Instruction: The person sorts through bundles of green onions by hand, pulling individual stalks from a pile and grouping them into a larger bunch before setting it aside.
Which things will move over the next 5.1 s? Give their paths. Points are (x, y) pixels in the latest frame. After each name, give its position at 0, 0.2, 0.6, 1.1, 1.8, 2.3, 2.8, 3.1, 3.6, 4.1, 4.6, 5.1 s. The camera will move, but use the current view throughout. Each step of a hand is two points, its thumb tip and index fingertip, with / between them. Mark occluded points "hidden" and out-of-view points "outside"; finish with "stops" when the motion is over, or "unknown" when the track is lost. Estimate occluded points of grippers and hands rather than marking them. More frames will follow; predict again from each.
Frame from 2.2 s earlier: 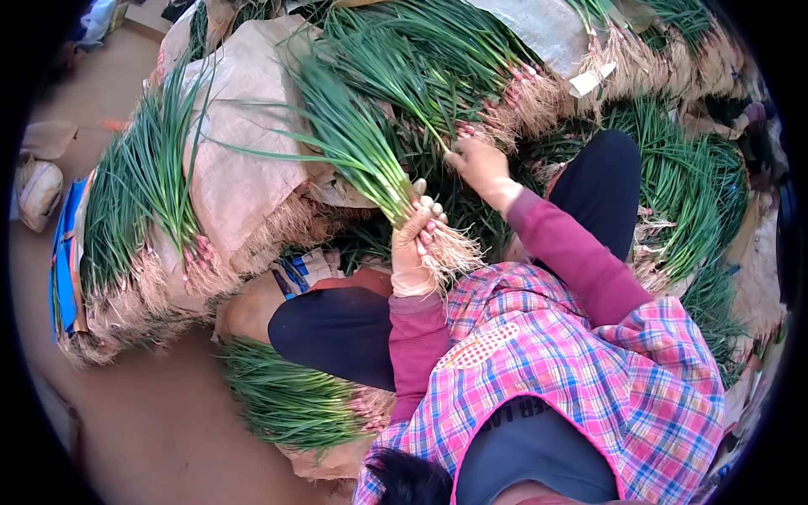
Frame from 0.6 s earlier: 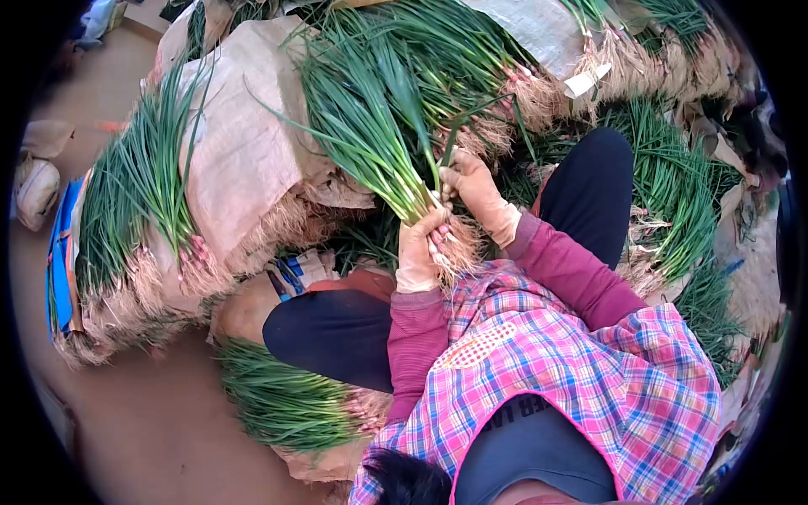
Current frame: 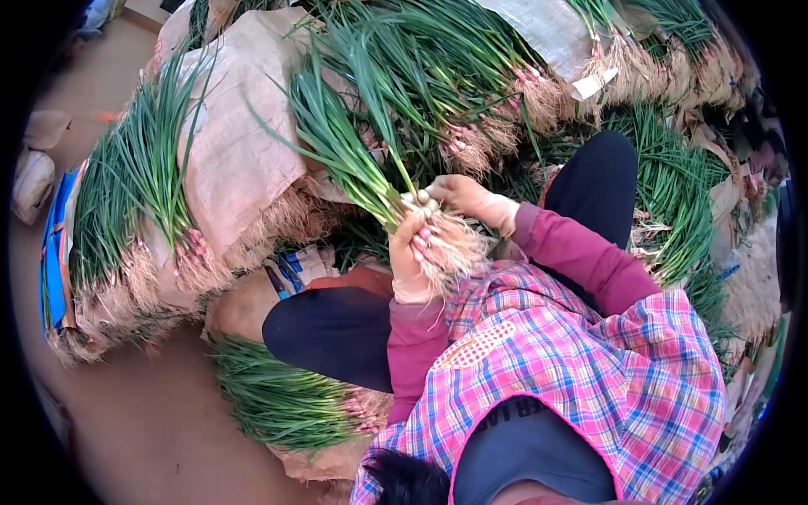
bunch of green onions: (371, 181) (381, 177) (389, 172) (381, 173) (379, 167) (375, 164) (373, 166) (400, 164) (398, 163) (388, 172) (388, 170) (398, 167)
left hand: (421, 214)/(413, 195) (429, 209)/(422, 183) (433, 202)/(430, 188) (431, 203)/(429, 194) (422, 206)/(417, 183) (422, 204)/(419, 170) (424, 200)/(423, 179) (455, 208)/(458, 206) (456, 210)/(455, 202) (439, 208)/(438, 183) stops
right hand: (434, 173)/(439, 175) (424, 125)/(427, 111) (437, 144)/(440, 148) (426, 169)/(433, 166) (440, 189)/(444, 187) (467, 168)/(460, 163) (458, 118)/(454, 124) (450, 165)/(447, 165) (448, 164)/(448, 165) (466, 201)/(462, 202) (441, 166)/(440, 169) (458, 150)/(453, 153)

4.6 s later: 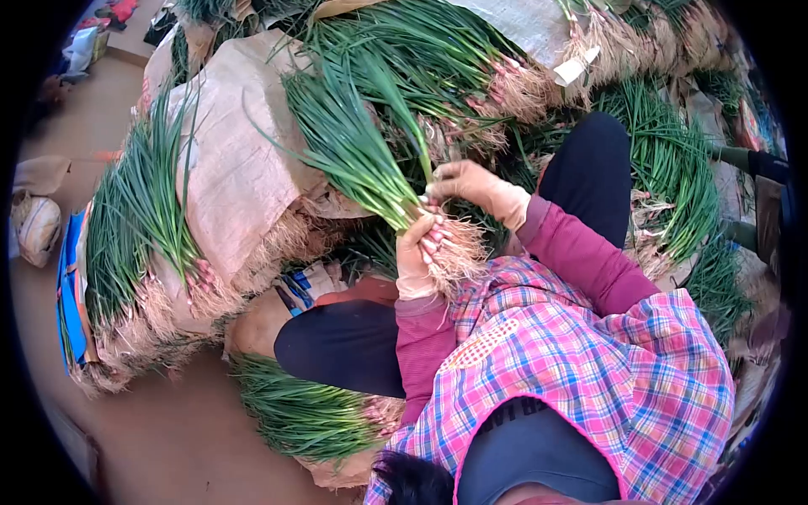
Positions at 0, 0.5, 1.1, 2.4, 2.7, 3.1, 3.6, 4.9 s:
bunch of green onions: (375, 184) (382, 182) (383, 182) (391, 181) (388, 178) (377, 188) (361, 181) (384, 171)
left hand: (429, 216)/(428, 198) (432, 213)/(427, 193) (435, 217)/(428, 197) (444, 208)/(451, 203) (448, 209)/(451, 205) (431, 217)/(427, 198) (408, 221)/(404, 200) (439, 201)/(444, 194)
right hand: (427, 173)/(426, 176) (444, 154)/(439, 157) (432, 155)/(427, 154) (435, 171)/(428, 172) (425, 159)/(425, 153) (450, 158)/(446, 155) (535, 94)/(532, 95) (422, 163)/(420, 170)

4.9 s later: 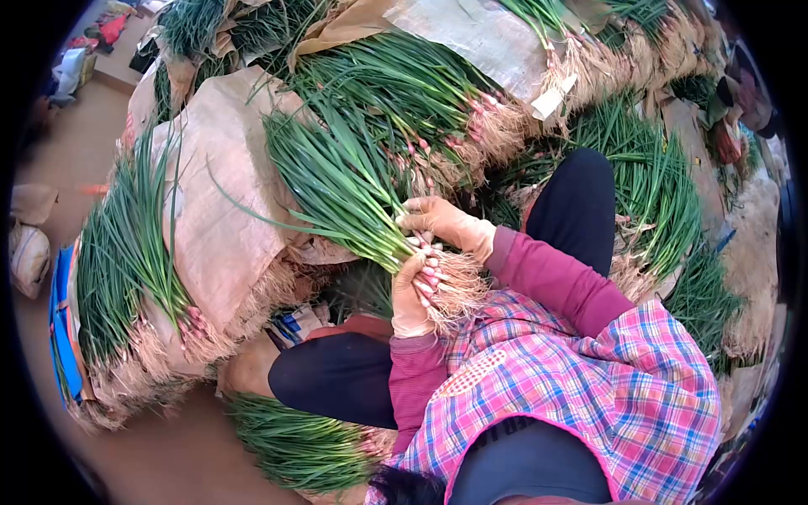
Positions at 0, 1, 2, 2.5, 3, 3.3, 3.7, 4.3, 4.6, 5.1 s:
bunch of green onions: (366, 223) (341, 222) (344, 228) (370, 211) (366, 220) (366, 224) (356, 229) (371, 228) stops
left hand: (420, 251)/(426, 242) (399, 264)/(390, 222) (394, 255)/(389, 221) (423, 235)/(430, 227) (425, 238)/(429, 228) (421, 249)/(424, 236) (407, 261)/(400, 223) (419, 251)/(425, 230) (428, 262)/(433, 242) (417, 258)/(422, 242)
right hand: (403, 213)/(401, 219) (399, 139)/(414, 139) (419, 157)/(429, 162) (424, 199)/(416, 200) (425, 192)/(423, 200) (439, 216)/(442, 222) (443, 154)/(444, 149) (453, 212)/(449, 221) (410, 188)/(405, 190) (410, 193)/(402, 200)

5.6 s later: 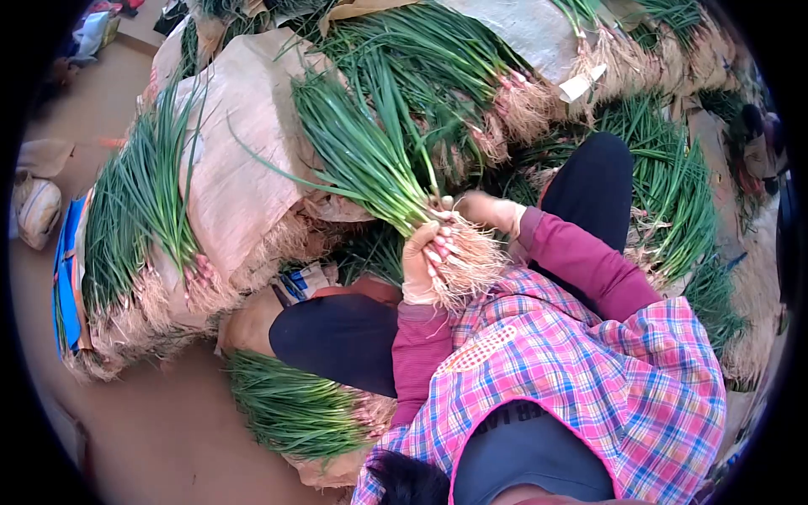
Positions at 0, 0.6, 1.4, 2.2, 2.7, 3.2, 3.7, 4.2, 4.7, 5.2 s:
bunch of green onions: (389, 189) (381, 185) (385, 186) (387, 184) (392, 165) (403, 166) (393, 168) (407, 165) stops
left hand: (433, 222)/(443, 208) (429, 221)/(428, 191) (427, 217)/(425, 192) (438, 220)/(434, 192) (441, 200)/(443, 174) (454, 197)/(459, 176) (434, 204)/(440, 173) (460, 200)/(468, 187) (449, 206)/(461, 185) (452, 199)/(459, 173)
right hand: (458, 201)/(467, 199) (491, 125)/(487, 127) (676, 146)/(666, 143) (509, 102)/(506, 101) (478, 103)/(489, 104) (451, 135)/(451, 135) (455, 167)/(462, 165) (458, 144)/(456, 144) (466, 176)/(468, 174) (489, 135)/(481, 141)

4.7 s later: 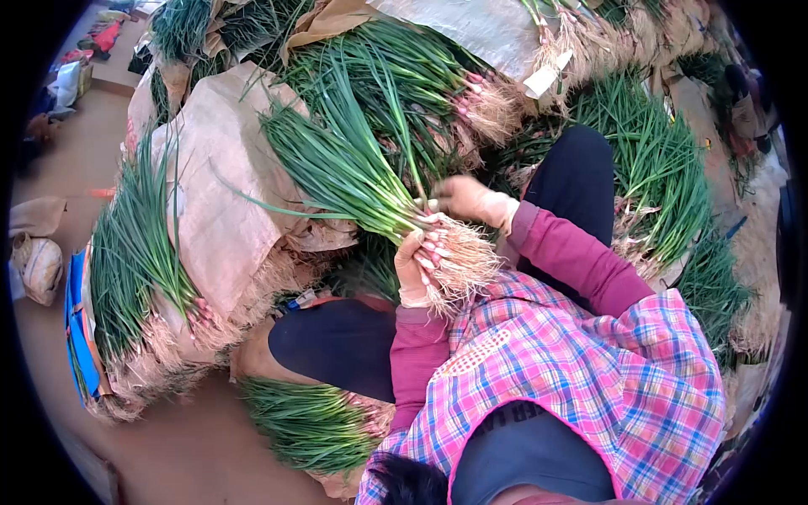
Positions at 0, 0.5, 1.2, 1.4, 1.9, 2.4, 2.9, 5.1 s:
bunch of green onions: (370, 199) (366, 197) (353, 210) (357, 202) (367, 200) (361, 204) (366, 208) (375, 201)
left hand: (415, 232)/(428, 207) (416, 227)/(423, 196) (400, 246)/(406, 205) (403, 234)/(399, 197) (413, 234)/(414, 200) (409, 239)/(415, 206) (418, 235)/(424, 206) (417, 244)/(421, 206)
right hand: (436, 192)/(439, 189) (449, 153)/(442, 159) (434, 164)/(437, 163) (461, 96)/(462, 100) (457, 128)/(460, 123) (446, 147)/(437, 142) (485, 137)/(479, 132) (470, 89)/(465, 95)

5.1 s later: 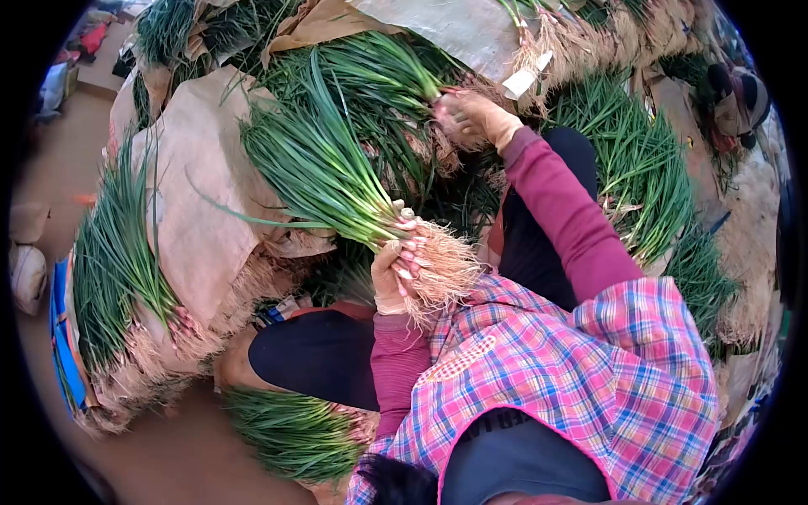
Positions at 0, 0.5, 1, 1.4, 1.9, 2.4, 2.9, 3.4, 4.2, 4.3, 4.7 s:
left hand: (395, 247)/(399, 209) (409, 236)/(417, 215) (399, 240)/(405, 217) (395, 244)/(404, 223) (396, 241)/(413, 218) (406, 245)/(416, 227) (397, 241)/(409, 217) (395, 244)/(409, 223) (408, 238)/(421, 220) (411, 239)/(423, 220) (394, 244)/(406, 222)
right hand: (448, 91)/(443, 97) (406, 172)/(402, 173) (405, 191)/(404, 195) (398, 171)/(398, 177) (412, 176)/(406, 181) (418, 168)/(406, 172) (414, 163)/(420, 159) (402, 169)/(394, 174) (401, 182)/(408, 177) (396, 182)/(401, 175) (407, 185)/(407, 184)

